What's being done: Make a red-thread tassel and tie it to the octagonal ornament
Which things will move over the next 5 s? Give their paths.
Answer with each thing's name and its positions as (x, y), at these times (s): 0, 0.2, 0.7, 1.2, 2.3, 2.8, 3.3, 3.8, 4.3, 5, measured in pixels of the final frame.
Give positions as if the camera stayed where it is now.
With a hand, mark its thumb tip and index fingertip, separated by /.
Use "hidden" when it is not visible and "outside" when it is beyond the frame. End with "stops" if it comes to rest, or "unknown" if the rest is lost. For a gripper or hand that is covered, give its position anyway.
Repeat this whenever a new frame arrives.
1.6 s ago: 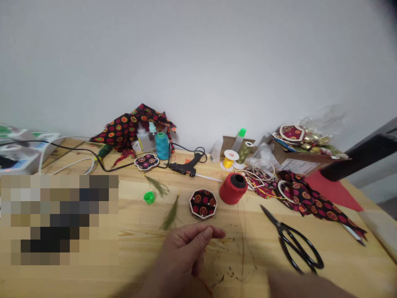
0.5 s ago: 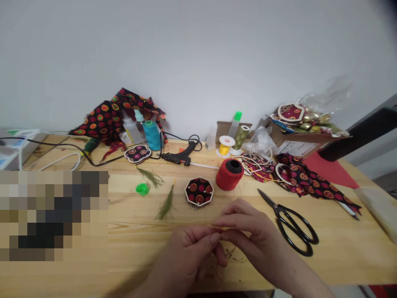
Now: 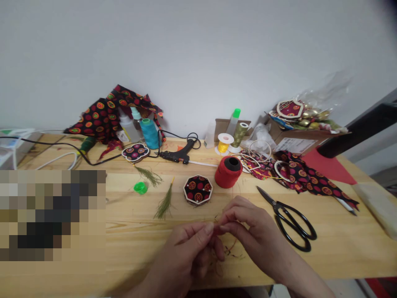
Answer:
red thread tassel bundle: (216, 228) (219, 228) (218, 225) (219, 227) (218, 228) (217, 228) (219, 225) (221, 233) (207, 221) (193, 211)
left hand: (218, 220)/(224, 255) (222, 225)/(226, 248) (217, 224)/(216, 253) (218, 226)/(222, 250) (220, 226)/(220, 252) (218, 226)/(216, 255) (221, 226)/(224, 226) (227, 239)/(232, 247) (211, 221)/(211, 220) (188, 201)/(185, 203)
right hand: (223, 220)/(223, 235) (225, 220)/(226, 236) (224, 214)/(219, 219) (221, 219)/(222, 226) (220, 217)/(221, 228) (216, 227)/(218, 228) (223, 217)/(224, 226) (222, 221)/(224, 233) (210, 215)/(199, 207) (217, 221)/(215, 233)

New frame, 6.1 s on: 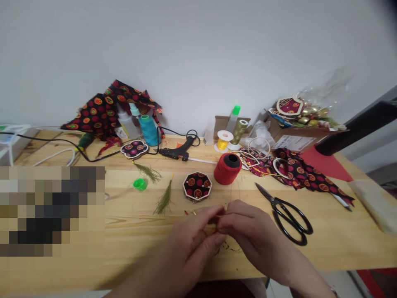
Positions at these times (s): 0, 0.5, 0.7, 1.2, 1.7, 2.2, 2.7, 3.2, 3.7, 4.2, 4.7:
black scissors: (283, 212) (283, 212) (283, 212) (283, 212) (281, 211) (278, 229) (240, 250) (232, 247) (240, 273) (283, 238) (283, 219)
red thread tassel bundle: (202, 223) (213, 227) (217, 223) (212, 222) (205, 220) (206, 222) (202, 221) (202, 228) (200, 219) (196, 214) (197, 216)
left hand: (222, 233)/(228, 206) (215, 227)/(227, 222) (215, 224)/(220, 238) (214, 223)/(218, 237) (208, 218)/(205, 230) (208, 221)/(208, 234) (205, 221)/(208, 229) (208, 227)/(217, 231) (201, 220)/(203, 225) (198, 214)/(199, 217) (198, 215)/(200, 220)
right hand: (225, 229)/(221, 243) (222, 224)/(216, 232) (229, 217)/(221, 223) (235, 198)/(226, 200) (294, 222)/(282, 208) (283, 239)/(272, 230) (248, 281)/(241, 267) (241, 269)/(226, 267) (235, 284)/(234, 290) (284, 246)/(275, 236) (246, 225)/(239, 227)

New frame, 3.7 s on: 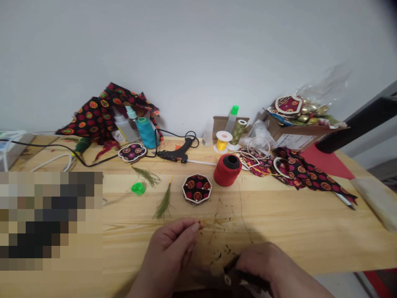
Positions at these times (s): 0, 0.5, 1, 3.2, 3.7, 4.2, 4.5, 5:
black scissors: (243, 280) (286, 240) (286, 222) stops
left hand: (201, 224)/(203, 229) (198, 219)/(199, 221) (198, 220)/(200, 224) (196, 224)/(198, 227) (204, 221)/(210, 224) stops
right hand: (238, 291)/(237, 297) (288, 248)/(277, 239) (247, 228)/(240, 231) unknown

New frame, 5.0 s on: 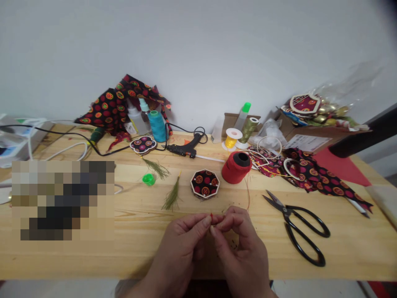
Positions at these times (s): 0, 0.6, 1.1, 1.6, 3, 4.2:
red thread tassel bundle: (212, 218) (214, 220) (217, 227) (219, 224) (221, 228) (232, 222)
left hand: (214, 217)/(220, 217) (218, 222)/(227, 227) (222, 227)/(230, 230) (220, 221)/(229, 236) (221, 223)/(218, 256) (232, 242)/(248, 285)
right hand: (219, 226)/(221, 234) (218, 224)/(212, 219) (220, 222)/(220, 235) (226, 216)/(228, 230) (224, 221)/(225, 232) (248, 226)/(246, 238)

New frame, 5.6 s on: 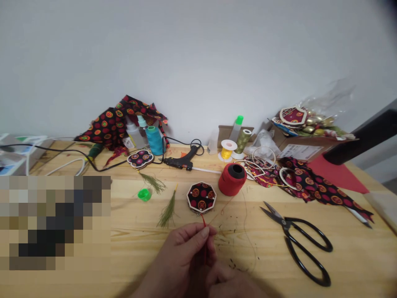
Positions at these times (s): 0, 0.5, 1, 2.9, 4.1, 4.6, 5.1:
black scissors: (298, 238) (298, 238) (298, 238) (290, 233) (254, 273) (248, 274) (249, 274)
red thread tassel bundle: (205, 232) (208, 231) (210, 235) hidden (211, 240) (209, 247) (210, 250)
left hand: (214, 229)/(216, 233) (218, 232)/(218, 240) (218, 235)/(219, 246) unknown

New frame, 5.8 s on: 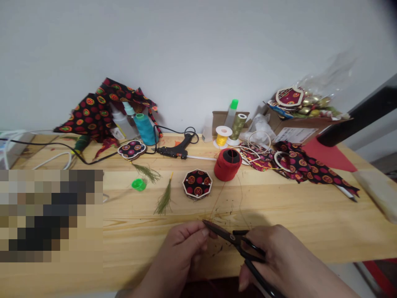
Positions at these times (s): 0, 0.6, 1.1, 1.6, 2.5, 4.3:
black scissors: (244, 249) (253, 257) (267, 256) (298, 214) (300, 211) (300, 211)
red thread spool: (227, 164) (227, 164) (227, 164) (227, 164) (227, 164) (247, 204)
red thread tassel bundle: (206, 231) (201, 218) (200, 255) (203, 263) (200, 220) (210, 217)
left hand: (211, 226)/(212, 241) (206, 216)/(211, 226) (209, 221)/(214, 233) (209, 220)/(213, 232) (206, 219)/(210, 233) (218, 217)/(220, 230)
right hand: (253, 268)/(245, 283) (268, 281)/outside (277, 274)/(277, 287) (299, 216)/(301, 219) (224, 195)/(211, 186) (253, 191)/(249, 177)

